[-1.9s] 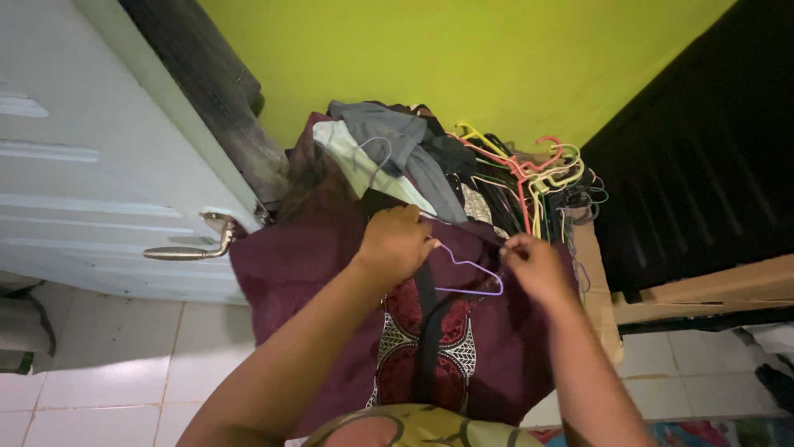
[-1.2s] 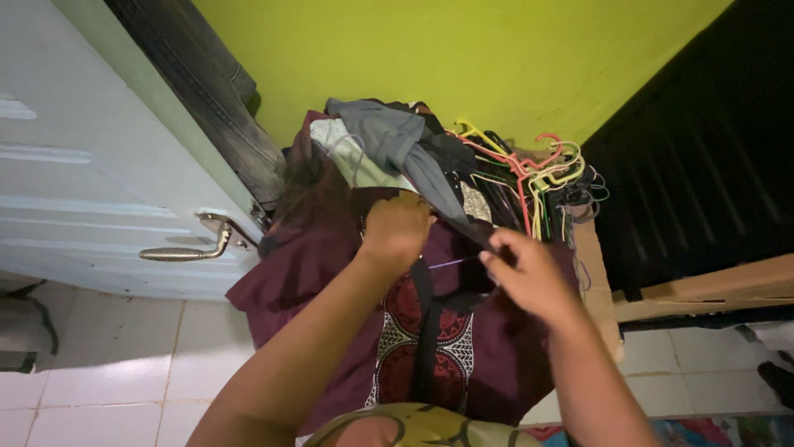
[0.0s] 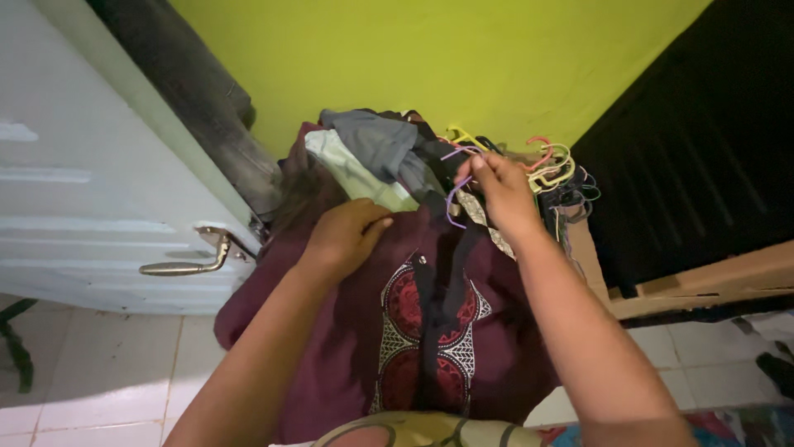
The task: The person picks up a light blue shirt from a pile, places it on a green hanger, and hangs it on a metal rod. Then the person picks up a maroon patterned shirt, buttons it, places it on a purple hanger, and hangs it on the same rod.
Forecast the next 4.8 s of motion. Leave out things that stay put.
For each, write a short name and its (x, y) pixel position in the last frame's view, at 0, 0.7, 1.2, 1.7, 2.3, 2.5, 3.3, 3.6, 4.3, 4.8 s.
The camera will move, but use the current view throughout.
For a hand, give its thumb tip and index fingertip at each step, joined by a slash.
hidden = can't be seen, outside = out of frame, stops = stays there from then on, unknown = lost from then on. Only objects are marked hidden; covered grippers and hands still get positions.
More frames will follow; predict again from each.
maroon patterned shirt: (416, 333) (418, 331) (420, 320) (446, 321) (451, 306) (453, 300) (450, 323) (431, 345) (395, 340) (418, 314)
purple wire hanger: (454, 217) (416, 201) (420, 173) (443, 181) (457, 170) stops
left hand: (387, 222)/(387, 214) (343, 230)/(339, 221) (339, 206)/(333, 195) (353, 227)/(346, 201) (320, 305)/(307, 316) (313, 315)/(310, 314) (310, 404)/(311, 399) (265, 389)/(271, 391) (240, 437)/(248, 425) (299, 310)/(298, 307)
right hand: (476, 159)/(466, 164) (470, 161)/(459, 170) (489, 208)/(495, 200) (599, 249)/(604, 244) (588, 340)/(569, 340) (590, 346)/(575, 336) outside outside outside (545, 365)/(544, 368)

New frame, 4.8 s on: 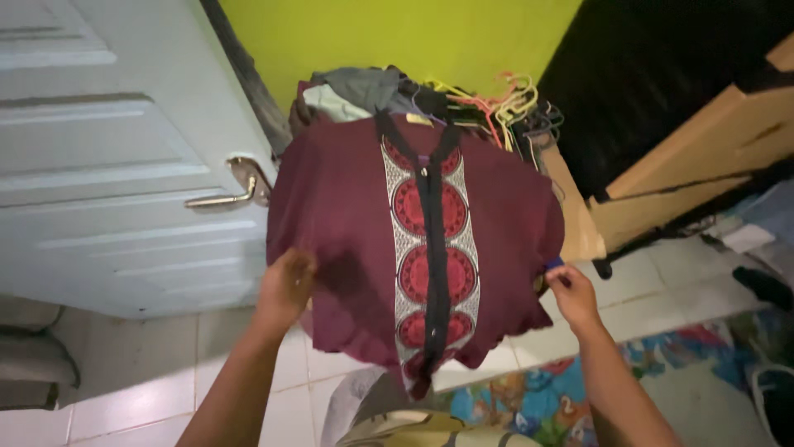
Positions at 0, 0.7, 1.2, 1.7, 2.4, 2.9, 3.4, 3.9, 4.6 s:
maroon patterned shirt: (428, 248) (461, 245) (453, 239) (426, 207) (424, 234) (466, 233) (483, 202) (494, 169) (535, 107)
purple wire hanger: (418, 113) (453, 136) (444, 133) (461, 111) (528, 144) (593, 144) (601, 129) (610, 91) (663, 1)
left hand: (312, 266)/(310, 264) (399, 128)/(390, 121) (385, 129)/(378, 127) (363, 119)/(353, 108) (391, 127)/(384, 115) (432, 122)/(430, 111) (441, 105)/(439, 96) (452, 74)/(451, 62) outside
right hand: (549, 275)/(549, 278) (518, 157)/(519, 156) (525, 164)/(533, 162) (539, 159)/(563, 161) (591, 225)/(626, 241) (646, 255)/(689, 281) (650, 243)/(695, 276) (661, 207)/(706, 246) (722, 127)/(766, 161)

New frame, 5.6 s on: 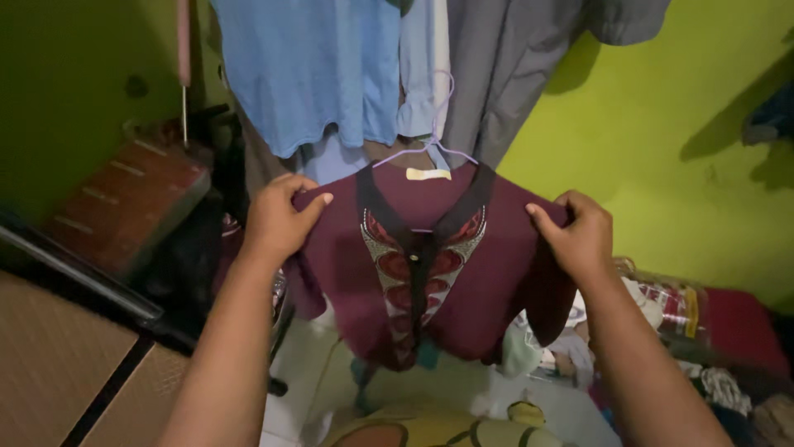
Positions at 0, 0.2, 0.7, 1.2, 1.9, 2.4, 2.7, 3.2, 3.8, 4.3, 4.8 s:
maroon patterned shirt: (419, 267) (423, 251) (424, 178) (450, 9) outside (404, 6) (404, 6) (404, 6) (404, 6) hidden hidden
purple wire hanger: (431, 150) (433, 136) (431, 50) outside outside outside hidden hidden hidden hidden hidden
left hand: (329, 197)/(313, 189) (332, 184)/(316, 178) (325, 109)/(309, 102) outside outside outside (329, 69)/(310, 34) (314, 243)/(300, 230) (212, 442)/(204, 431) outside unknown
right hand: (531, 209)/(557, 213) (529, 187)/(555, 189) (523, 110)/(549, 111) outside outside outside (444, 95)/(457, 73) (370, 236)/(371, 224) (255, 391)/(255, 384) outside outside

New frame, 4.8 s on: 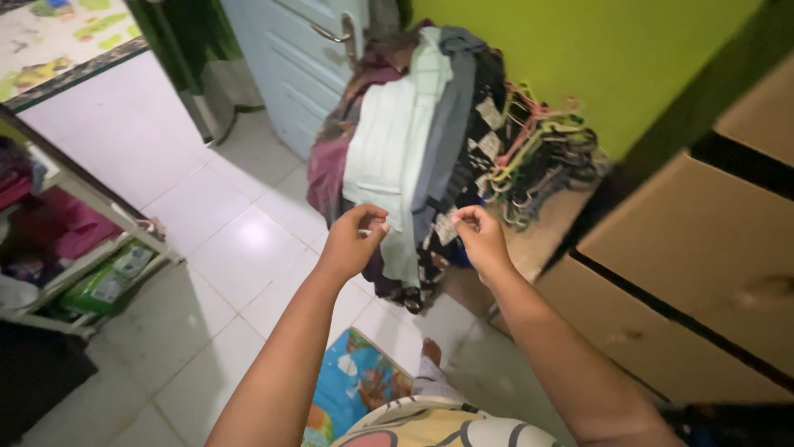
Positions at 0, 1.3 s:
left hand: (385, 226)/(384, 217) (340, 122)/(324, 101)
right hand: (454, 219)/(454, 219) (460, 150)/(460, 151)

